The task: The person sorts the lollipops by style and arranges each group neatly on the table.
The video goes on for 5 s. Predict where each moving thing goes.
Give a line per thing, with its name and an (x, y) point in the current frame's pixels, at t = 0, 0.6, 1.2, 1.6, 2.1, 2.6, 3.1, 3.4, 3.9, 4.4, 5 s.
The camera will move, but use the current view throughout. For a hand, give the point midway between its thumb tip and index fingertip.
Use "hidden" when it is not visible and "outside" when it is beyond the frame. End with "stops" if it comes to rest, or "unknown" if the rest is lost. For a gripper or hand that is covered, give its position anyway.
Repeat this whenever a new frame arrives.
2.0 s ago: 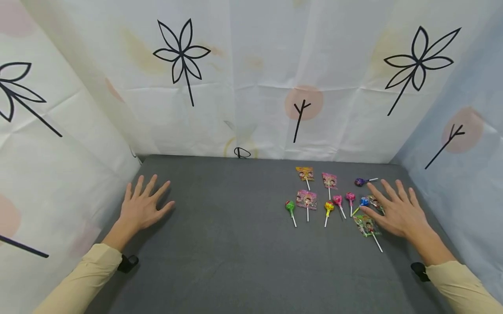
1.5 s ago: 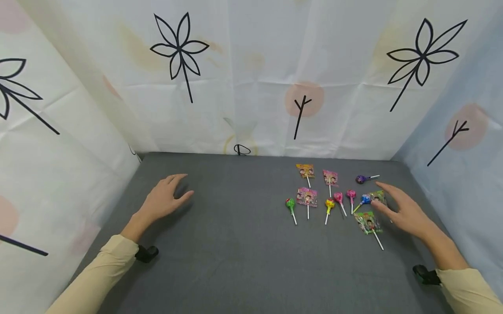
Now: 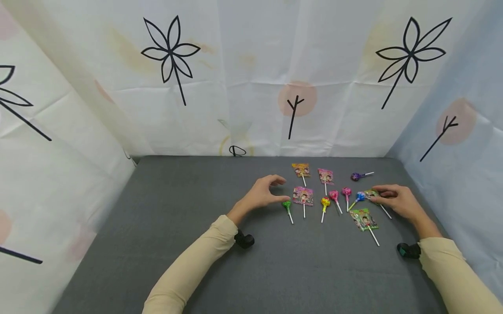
pink flat-wrapped lollipop: (303, 198) (304, 197) (304, 198) (305, 198) (305, 199) (304, 198) (302, 196) (300, 194) (294, 187) (264, 175) (219, 179)
left hand: (286, 192) (303, 195) (311, 199) (310, 200) (309, 200) (309, 200) (308, 198) (306, 195) (300, 185) (268, 173) (221, 178)

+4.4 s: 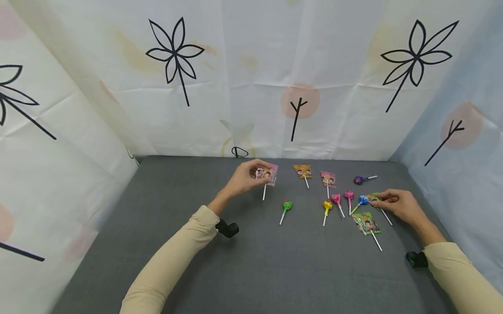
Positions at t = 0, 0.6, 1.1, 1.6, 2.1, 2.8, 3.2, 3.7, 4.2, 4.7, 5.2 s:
pink flat-wrapped lollipop: (266, 176) (221, 180) (210, 181) (206, 181) (209, 183) (205, 183) stops
left hand: (270, 175) (223, 178) (210, 180) (207, 180) (210, 182) (208, 183) (207, 180) stops

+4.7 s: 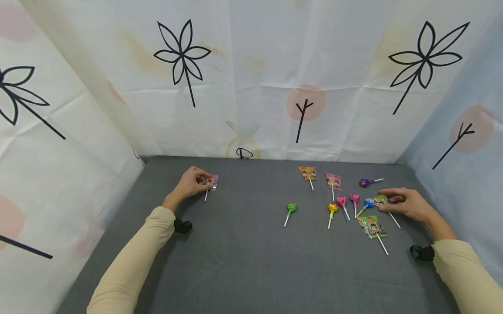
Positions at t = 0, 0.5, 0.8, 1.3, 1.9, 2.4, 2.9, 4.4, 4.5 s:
green flat-wrapped lollipop: (382, 202) (384, 203) (385, 203) (388, 204) (382, 193) (347, 183) (312, 181) (243, 186) (241, 187)
right hand: (381, 201) (382, 203) (384, 201) (390, 200) (384, 192) (351, 181) (315, 178) (243, 182) (240, 182)

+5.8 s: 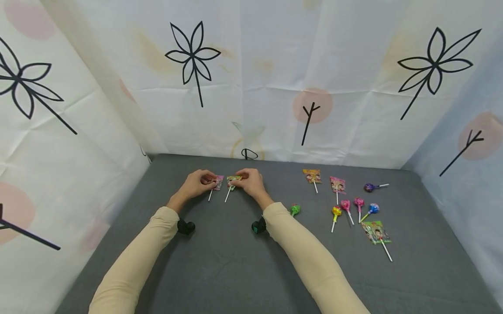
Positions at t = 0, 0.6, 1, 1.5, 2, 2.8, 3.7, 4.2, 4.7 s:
right hand: (232, 178) (231, 178) (230, 178) (231, 177) (240, 175) (277, 179) (323, 185) (352, 197) (377, 215)

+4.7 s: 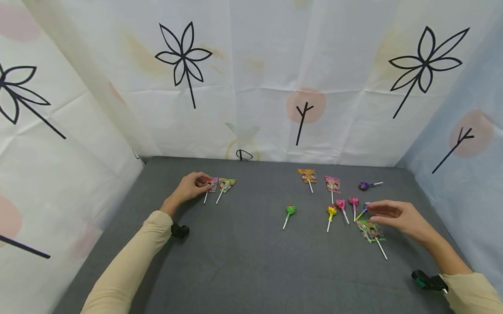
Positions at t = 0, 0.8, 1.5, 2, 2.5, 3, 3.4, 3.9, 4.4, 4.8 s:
green flat-wrapped lollipop: (371, 232) (371, 232) (369, 231) (370, 232) (372, 234) (372, 233) (372, 233) (375, 228) (371, 221) (355, 206)
right hand: (371, 214) (369, 224) (368, 227) (366, 229) (367, 228) (371, 231) (372, 232) (373, 225) (370, 216) (356, 200)

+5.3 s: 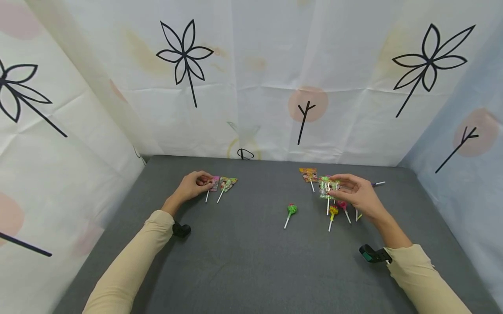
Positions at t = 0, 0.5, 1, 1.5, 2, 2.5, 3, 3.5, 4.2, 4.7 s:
green flat-wrapped lollipop: (329, 189) (296, 187) (268, 186) (255, 187) (248, 188) stops
right hand: (331, 186) (298, 182) (269, 183) (255, 182) (246, 184) (243, 185) (242, 186) (242, 186) (249, 181) (282, 169)

